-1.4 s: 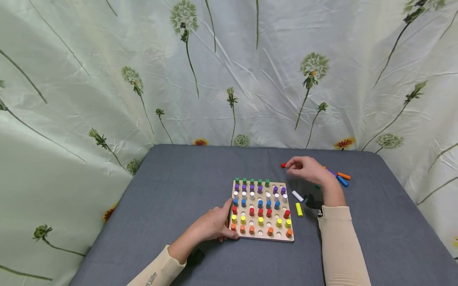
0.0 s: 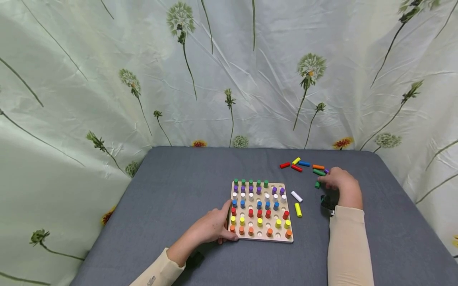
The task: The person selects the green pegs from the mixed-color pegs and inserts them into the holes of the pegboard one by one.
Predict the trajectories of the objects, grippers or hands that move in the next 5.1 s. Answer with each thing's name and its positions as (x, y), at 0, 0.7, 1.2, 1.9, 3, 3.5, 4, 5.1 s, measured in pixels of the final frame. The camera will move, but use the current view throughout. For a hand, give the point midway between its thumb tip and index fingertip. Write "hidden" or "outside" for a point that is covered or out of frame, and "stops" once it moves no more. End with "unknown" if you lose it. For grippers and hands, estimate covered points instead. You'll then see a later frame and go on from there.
green peg: (318, 184) (315, 177) (305, 171) (286, 173) (274, 182) stops
right hand: (323, 185) (317, 181) (305, 173) (285, 176) (273, 184) (273, 186) (276, 180) (318, 169)

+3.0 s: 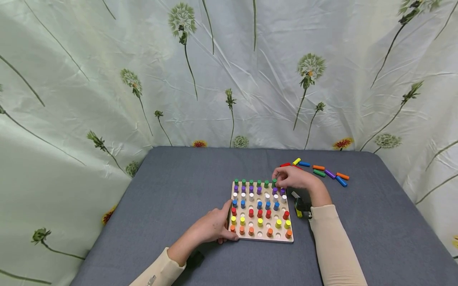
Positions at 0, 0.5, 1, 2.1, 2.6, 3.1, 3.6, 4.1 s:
green peg: (319, 173) (319, 173) (319, 173) (319, 173) (318, 173) (315, 171) (301, 169) (284, 181)
right hand: (273, 184) (274, 186) (276, 181) (318, 169) (318, 172) (313, 174) (298, 169) (283, 179)

